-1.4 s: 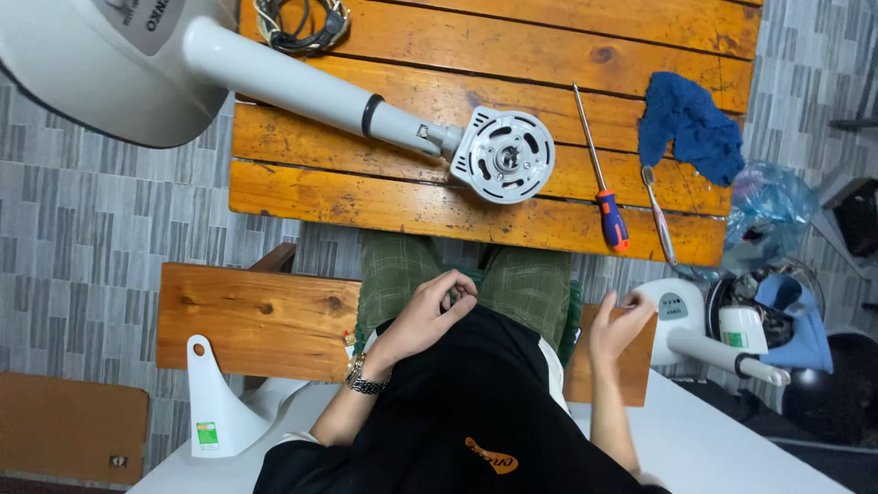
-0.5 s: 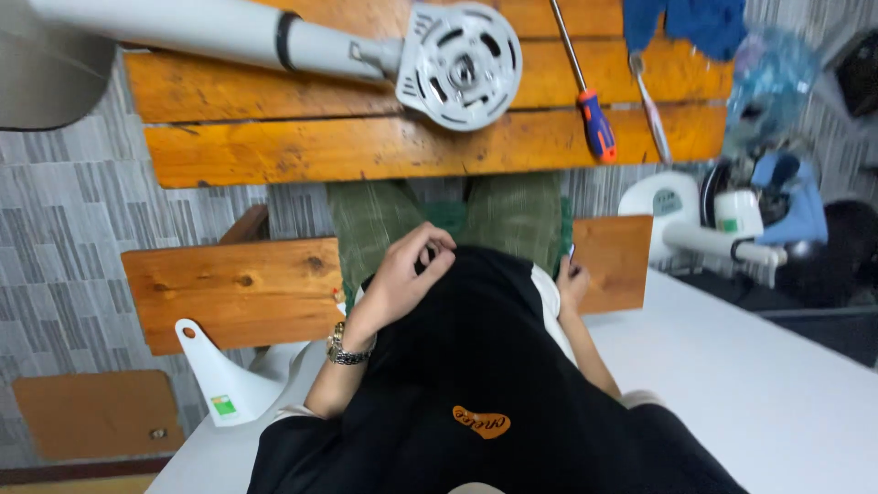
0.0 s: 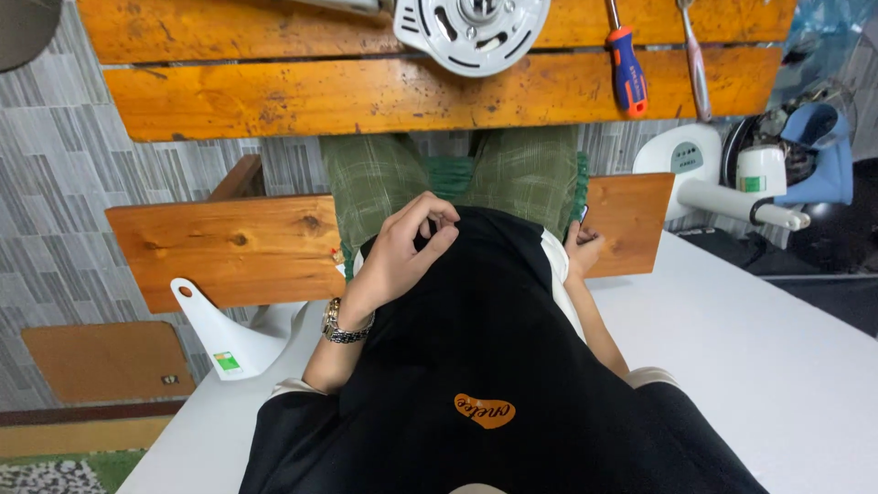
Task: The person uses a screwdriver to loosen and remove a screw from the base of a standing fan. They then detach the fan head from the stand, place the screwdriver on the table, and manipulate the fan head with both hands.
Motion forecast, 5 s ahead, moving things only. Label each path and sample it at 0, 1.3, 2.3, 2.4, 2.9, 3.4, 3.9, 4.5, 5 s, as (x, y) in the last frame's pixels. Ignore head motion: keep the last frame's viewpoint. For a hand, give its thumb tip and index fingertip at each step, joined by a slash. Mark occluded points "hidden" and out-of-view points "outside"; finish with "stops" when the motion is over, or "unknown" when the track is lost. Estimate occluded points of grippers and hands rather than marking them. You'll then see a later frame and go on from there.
screwdriver with blue and orange handle: (619, 37) (619, 37) (619, 37) (619, 37) (619, 37) (619, 37) (623, 29) (570, 188) (539, 197)
small metal screw: hidden hidden hidden hidden hidden hidden hidden (269, 142) (273, 178)
left hand: (455, 226)/(454, 220) (352, 202)/(342, 203) (382, 193)/(375, 200) (382, 191)/(374, 199) (468, 197)/(470, 167) (446, 191)/(449, 189) (415, 178)/(420, 171) (258, 157)/(271, 126) (257, 177)/(275, 158)
right hand: (574, 221)/(588, 231) (636, 183)/(632, 185) outside outside (472, 175)/(463, 171) (472, 167)/(463, 158) (611, 56)/(642, 47) (582, 195)/(587, 173) (554, 205)/(559, 181)

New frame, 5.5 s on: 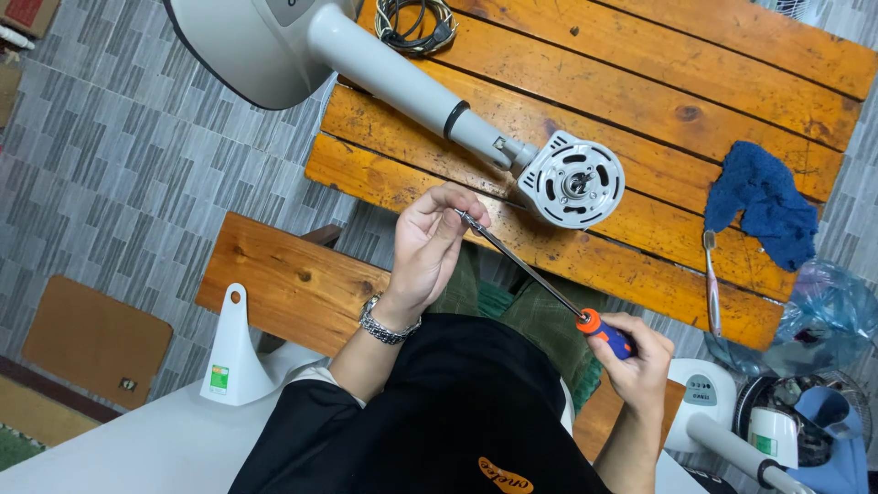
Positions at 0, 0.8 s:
screwdriver with blue and orange handle: (586, 320) (610, 331)
small metal screw: (462, 215) (467, 191)
left hand: (457, 213)/(465, 210) (462, 187)/(472, 186)
right hand: (591, 336)/(601, 322) (633, 387)/(650, 339)

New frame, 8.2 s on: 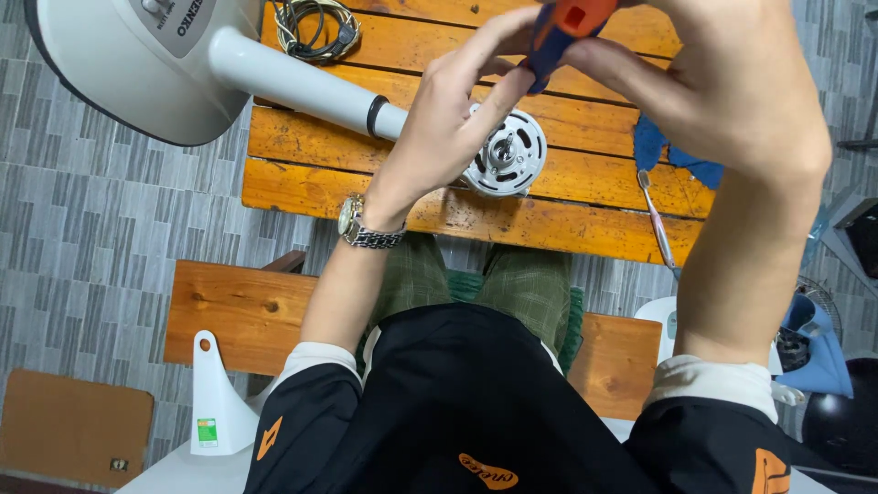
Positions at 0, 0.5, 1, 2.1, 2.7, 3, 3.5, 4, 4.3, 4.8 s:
screwdriver with blue and orange handle: (551, 48) (548, 46) (553, 59) (549, 65) (530, 58) (514, 52) (534, 57) (512, 79) (502, 89) (550, 65)
left hand: (539, 75)/(549, 22) (546, 92)/(550, 36) (519, 131)/(526, 64) (459, 187)/(488, 107) (427, 149)/(483, 101) (450, 116)/(479, 102) (510, 102)/(518, 57) (504, 112)/(512, 53) (501, 126)/(506, 67) (491, 110)/(499, 76)

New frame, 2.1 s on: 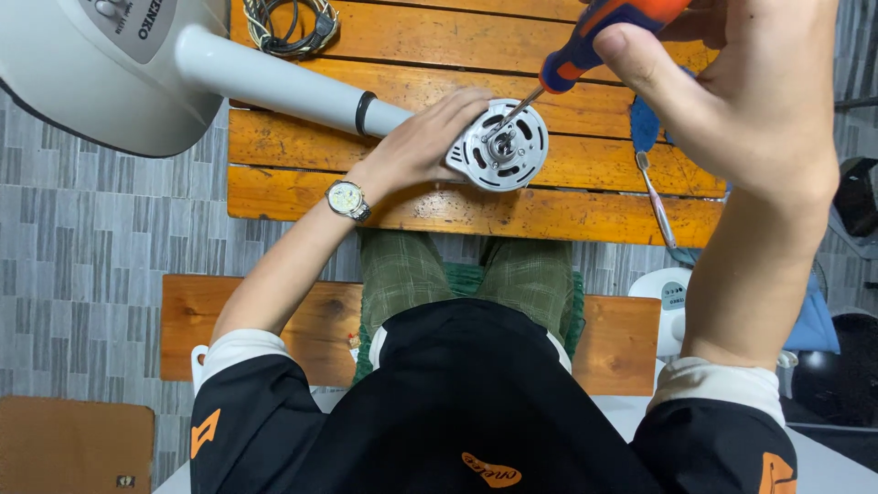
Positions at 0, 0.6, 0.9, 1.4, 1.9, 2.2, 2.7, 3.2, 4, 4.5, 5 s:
screwdriver with blue and orange handle: (573, 60) (565, 59) (549, 54) (565, 55) (531, 76) (520, 88) (588, 67) (593, 64) (601, 49) (585, 50) (654, 34)
left hand: (462, 184)/(491, 99) (428, 146)/(486, 93) (452, 112)/(480, 94) (533, 103)/(538, 52) (524, 112)/(529, 47) (521, 127)/(525, 64) (509, 111)/(515, 72) (418, 170)/(433, 96) (403, 119)/(414, 114) (424, 162)/(427, 101) (472, 139)/(472, 111)
right hand: (608, 25)/(650, 3) (582, 23)/outside (572, 37)/outside (547, 53)/outside (549, 177)/(553, 115) (570, 175)/(576, 74) (600, 94)/(649, 4) (589, 48)/(603, 17) (555, 24)/(582, 68) (522, 24)/(565, 36) outside

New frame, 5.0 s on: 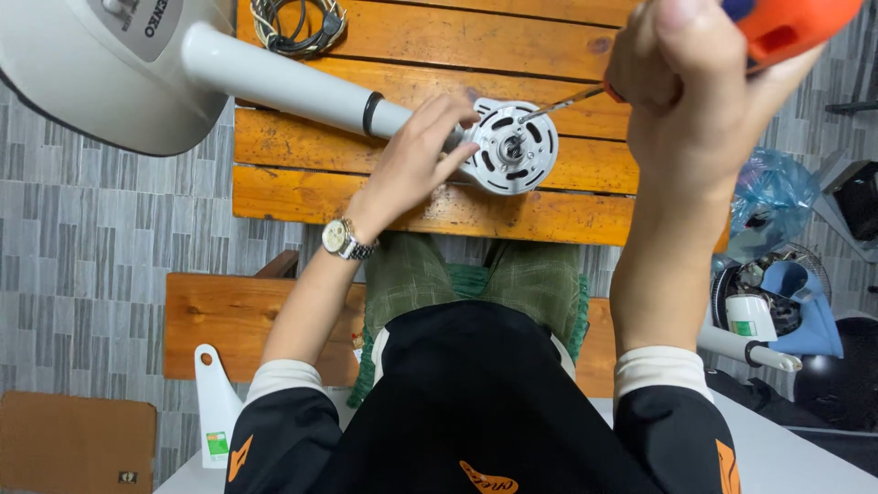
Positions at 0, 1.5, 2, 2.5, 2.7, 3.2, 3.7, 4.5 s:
screwdriver with blue and orange handle: (672, 55) outside (611, 1) (627, 34) (633, 34) (612, 31) (632, 60) (633, 39)
left hand: (479, 147)/(479, 119) outside unknown
right hand: (676, 5)/outside (585, 56)/(650, 4) (600, 35)/outside (596, 59)/(612, 11) (591, 53)/(615, 42) (582, 64)/(595, 38) (586, 107)/(611, 27) (583, 90)/(599, 45)

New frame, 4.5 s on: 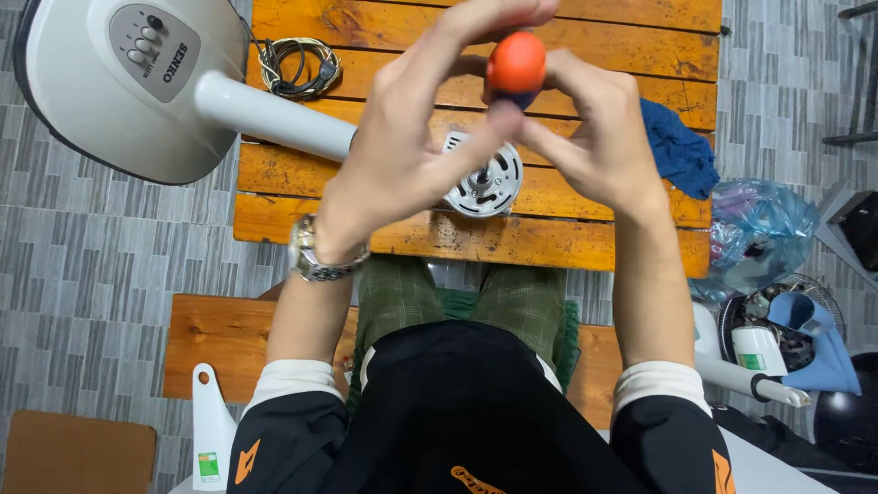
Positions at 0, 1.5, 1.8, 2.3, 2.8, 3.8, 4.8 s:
screwdriver with blue and orange handle: (513, 80) (506, 81) (510, 87) (518, 83) (521, 82) (538, 79) (537, 53)
left hand: (531, 126)/(532, 20) (522, 108)/outside (554, 105)/(531, 31) (559, 102)/(534, 30) (545, 99)/(532, 27) (543, 102)/(548, 18) (577, 76)/outside
right hand: (496, 122)/(509, 85) (499, 118)/(500, 78) (494, 119)/(491, 83) (502, 112)/(509, 90) (497, 113)/(496, 93) (507, 115)/(513, 102) (502, 99)/(519, 58)

